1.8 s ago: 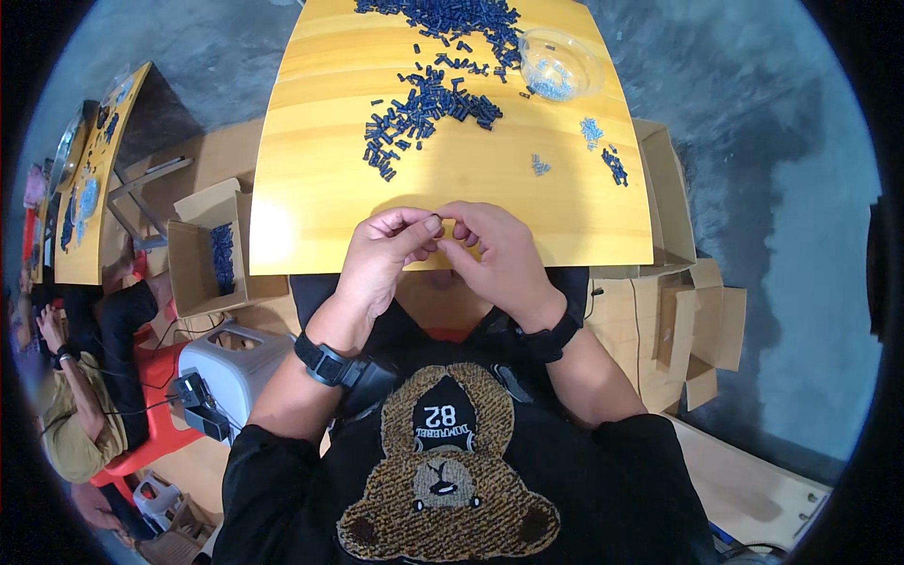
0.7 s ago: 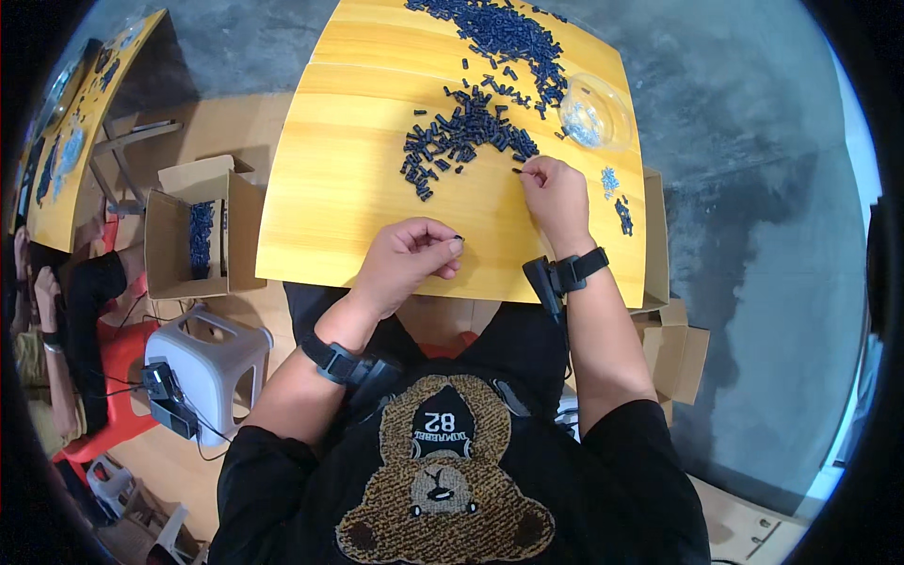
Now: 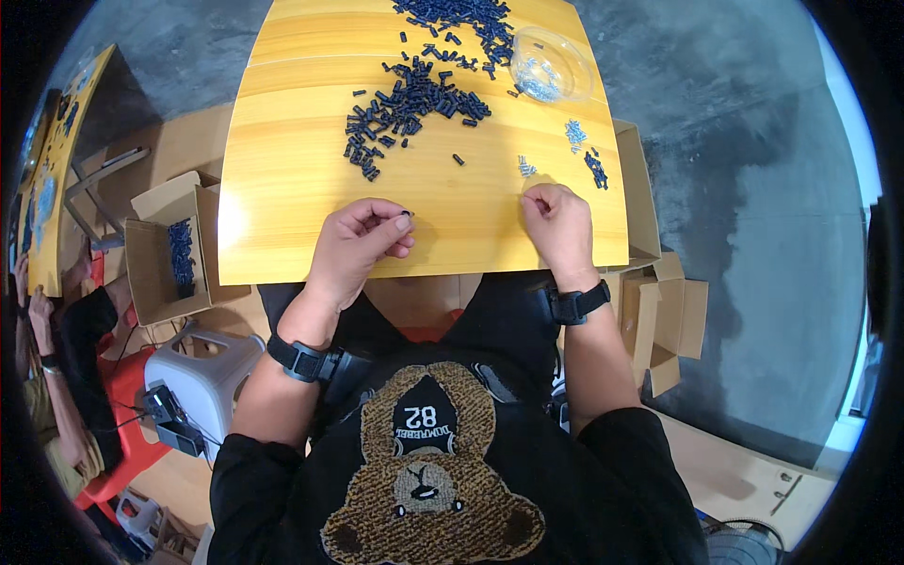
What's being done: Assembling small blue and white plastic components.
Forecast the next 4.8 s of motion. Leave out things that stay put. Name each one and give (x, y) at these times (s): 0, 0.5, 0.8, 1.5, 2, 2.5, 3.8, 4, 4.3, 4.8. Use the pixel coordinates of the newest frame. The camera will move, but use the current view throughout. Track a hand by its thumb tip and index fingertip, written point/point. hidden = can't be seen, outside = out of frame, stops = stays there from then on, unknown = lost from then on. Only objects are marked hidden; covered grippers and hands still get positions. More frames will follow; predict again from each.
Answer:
dark blue plastic housing: (407, 213) (404, 212) (405, 212) (405, 212) (404, 213) (421, 224) (425, 235) (406, 220) (416, 224) (414, 220)
tiny silvery insert: hidden hidden hidden (526, 181) (488, 198) (435, 223) (429, 236) (427, 233) (424, 228) (418, 220)
left hand: (399, 221)/(402, 214) (399, 221)/(402, 213) (398, 220)/(402, 212) (399, 220)/(402, 213) (399, 220)/(402, 213) (416, 233)/(419, 225) (425, 246)/(426, 241) (409, 230)/(412, 227) (413, 229)/(418, 230) (407, 228)/(410, 221)
right hand: (532, 201)/(531, 201) (540, 182)/(540, 182) (535, 180)/(535, 179) (537, 187)/(537, 188) (528, 190)/(530, 188) (448, 212)/(443, 210) (439, 239)/(440, 238) (430, 251)/(424, 229) (428, 248)/(424, 221) (471, 174)/(474, 165)

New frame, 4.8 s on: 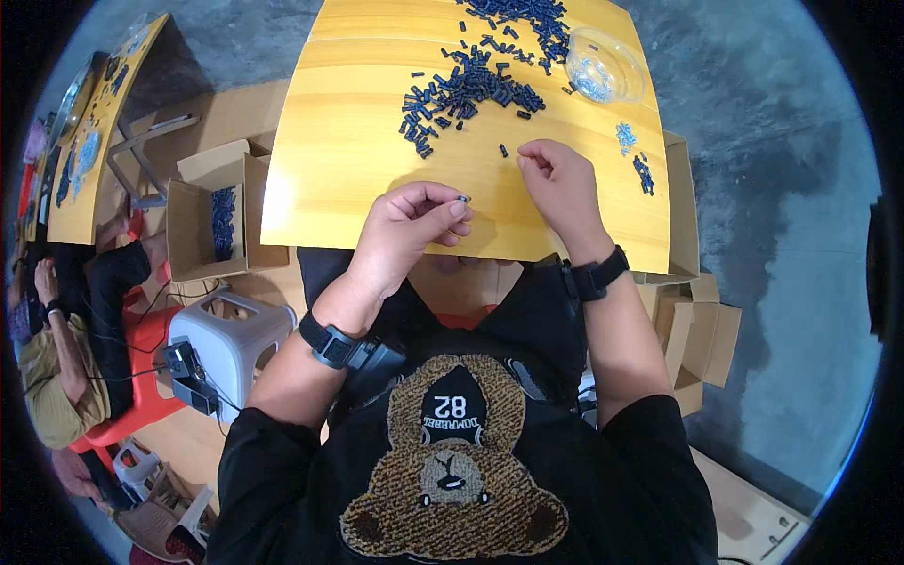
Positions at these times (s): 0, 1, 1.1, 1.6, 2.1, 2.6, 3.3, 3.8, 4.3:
dark blue plastic housing: (463, 199) (481, 220) (486, 226) (496, 250) (497, 282) (487, 297) (476, 280) (485, 270) (488, 268)
dark blue plastic cap: (503, 150) (502, 206) (501, 218) (506, 250) (507, 288) (491, 301) (480, 283) (489, 273) (490, 271)
tiny silvery insert: (468, 199) (485, 219) (490, 225) hidden hidden hidden hidden hidden hidden
left hand: (456, 205)/(459, 200) (474, 231)/(479, 223) (479, 236)/(484, 228) (493, 256)/(499, 252) (499, 289)/(502, 290) (487, 306)/(489, 303) (475, 289)/(480, 288) (477, 273)/(491, 273) (480, 269)/(492, 266)
right hand: (523, 163)/(526, 154) (510, 210)/(509, 206) (509, 221)/(507, 216) (519, 251)/(514, 248) (521, 282)/(519, 278) (499, 296)/(495, 292) (491, 277)/(483, 261) (490, 301)/(494, 265) (492, 291)/(499, 266)

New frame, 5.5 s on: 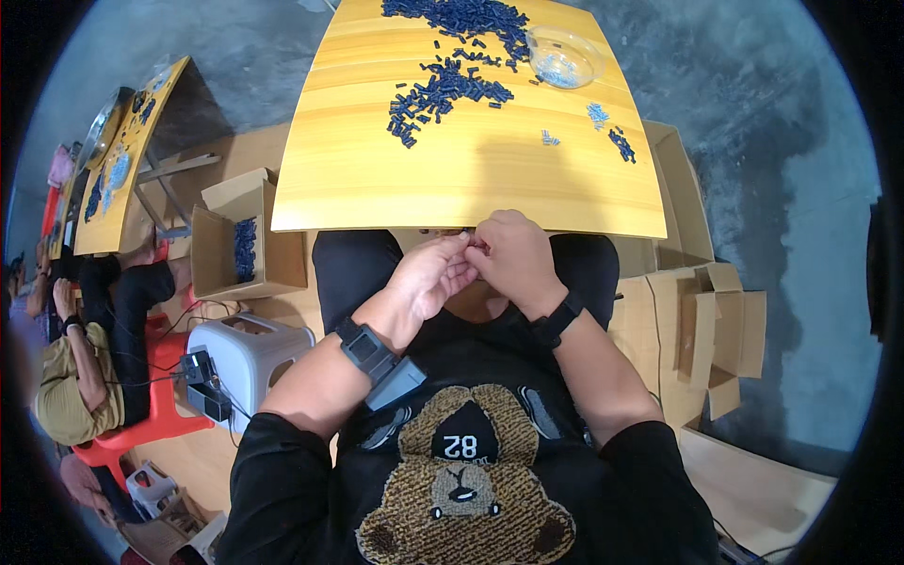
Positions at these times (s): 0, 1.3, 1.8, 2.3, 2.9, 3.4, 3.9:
left hand: (464, 235)/(475, 237) (462, 229)/(475, 230) (250, 254)/(261, 258) (278, 167)/(299, 153) (418, 175)/(426, 161) (426, 172)/(434, 162) (427, 174)/(435, 165)
right hand: (473, 250)/(488, 249) (478, 246)/(489, 240) (487, 238)/(494, 235) (490, 235)/(497, 231) (486, 245)/(494, 243) (505, 155)/(511, 157) (503, 106)/(506, 109)

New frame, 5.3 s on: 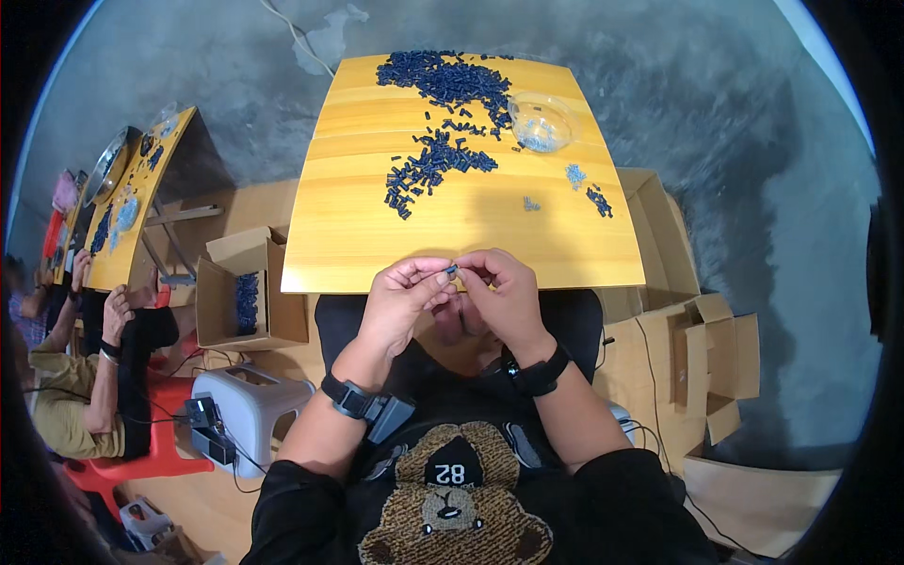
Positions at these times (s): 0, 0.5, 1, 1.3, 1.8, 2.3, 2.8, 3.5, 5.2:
dark blue plastic housing: (452, 268) (454, 276) (453, 278) (453, 275) (449, 276) (450, 286) (456, 296) (430, 226) (426, 232)
left hand: (442, 275)/(447, 264) (446, 282)/(451, 270) (446, 285)/(448, 269) (446, 284)/(449, 265) (440, 280)/(449, 273) (444, 286)/(452, 284) (436, 286)/(447, 291) (428, 231)/(434, 233) (428, 237)/(430, 234)
right hand: (463, 272)/(463, 263) (466, 283)/(464, 273) (466, 286)/(465, 276) (468, 281)/(466, 273) (462, 290)/(462, 274) (460, 299)/(464, 285) (462, 310)/(466, 300) (542, 251)/(542, 250) (537, 222)/(533, 218)

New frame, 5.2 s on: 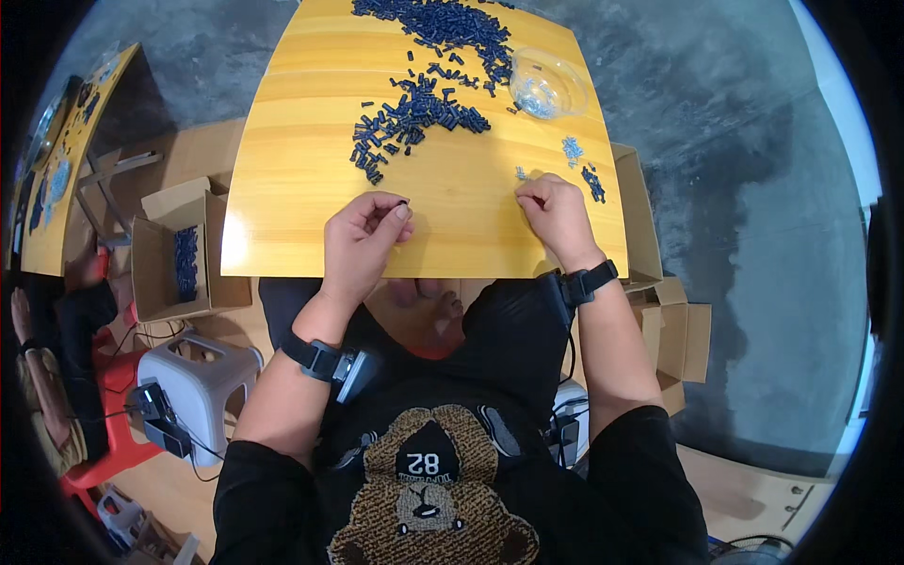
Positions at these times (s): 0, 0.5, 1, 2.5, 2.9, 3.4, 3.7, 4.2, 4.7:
dark blue plastic housing: (403, 203) (401, 202) (426, 227) (446, 294) (442, 288) (440, 277) (440, 276) (435, 281) (432, 275)
tiny silvery insert: (516, 194) (515, 196) (482, 229) (457, 305) (447, 286) (444, 277) stops
left hand: (403, 209)/(405, 204) (402, 210)/(403, 205) (420, 237)/(423, 230) (445, 308)/(447, 297) (435, 294)/(438, 283) (435, 285)/(443, 280) (433, 278)/(442, 274) (426, 279)/(436, 277) (420, 279)/(430, 276)
right hand: (527, 199)/(523, 193) (524, 201)/(524, 201) (495, 233)/(488, 225) (471, 305)/(454, 299) (465, 298)/(458, 272) (456, 296)/(456, 275) (449, 303)/(452, 274) (450, 311)/(453, 288) outside

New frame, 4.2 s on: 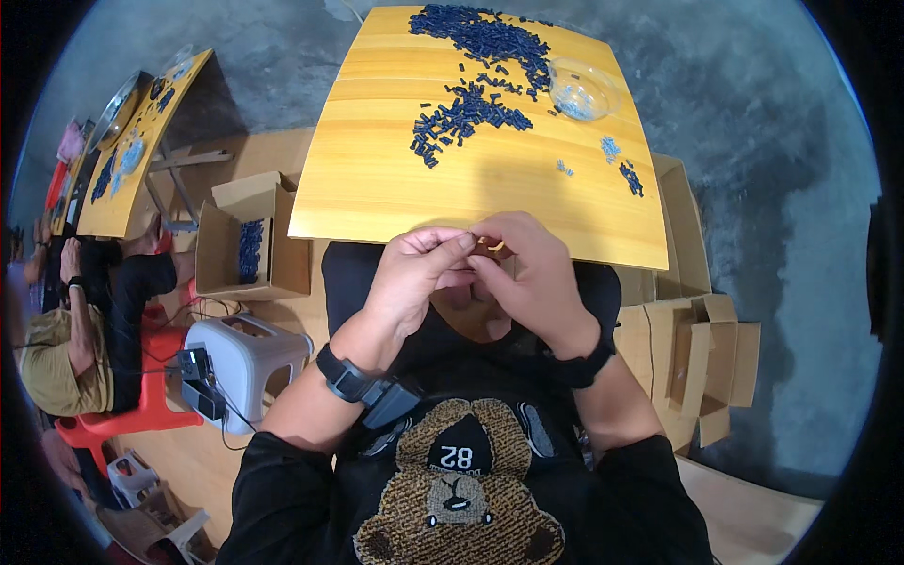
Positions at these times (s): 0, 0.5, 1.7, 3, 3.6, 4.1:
dark blue plastic housing: (473, 236) (471, 232) (456, 213) (422, 187) (429, 193) (457, 215)
tiny silvery insert: (478, 233) (476, 234) (461, 215) (426, 188) (433, 193) (463, 215)
dark blue plastic cap: hidden hidden hidden (463, 145) (479, 179) (482, 205)
left hand: (466, 237)/(477, 239) (460, 233)/(470, 235) (444, 216)/(453, 217) (413, 191)/(419, 190) (421, 194)/(427, 197) (450, 219)/(455, 219)
right hand: (484, 259)/(487, 237) outside outside/(572, 558) (468, 149)/(469, 143) (483, 181)/(484, 181) (488, 211)/(486, 205)

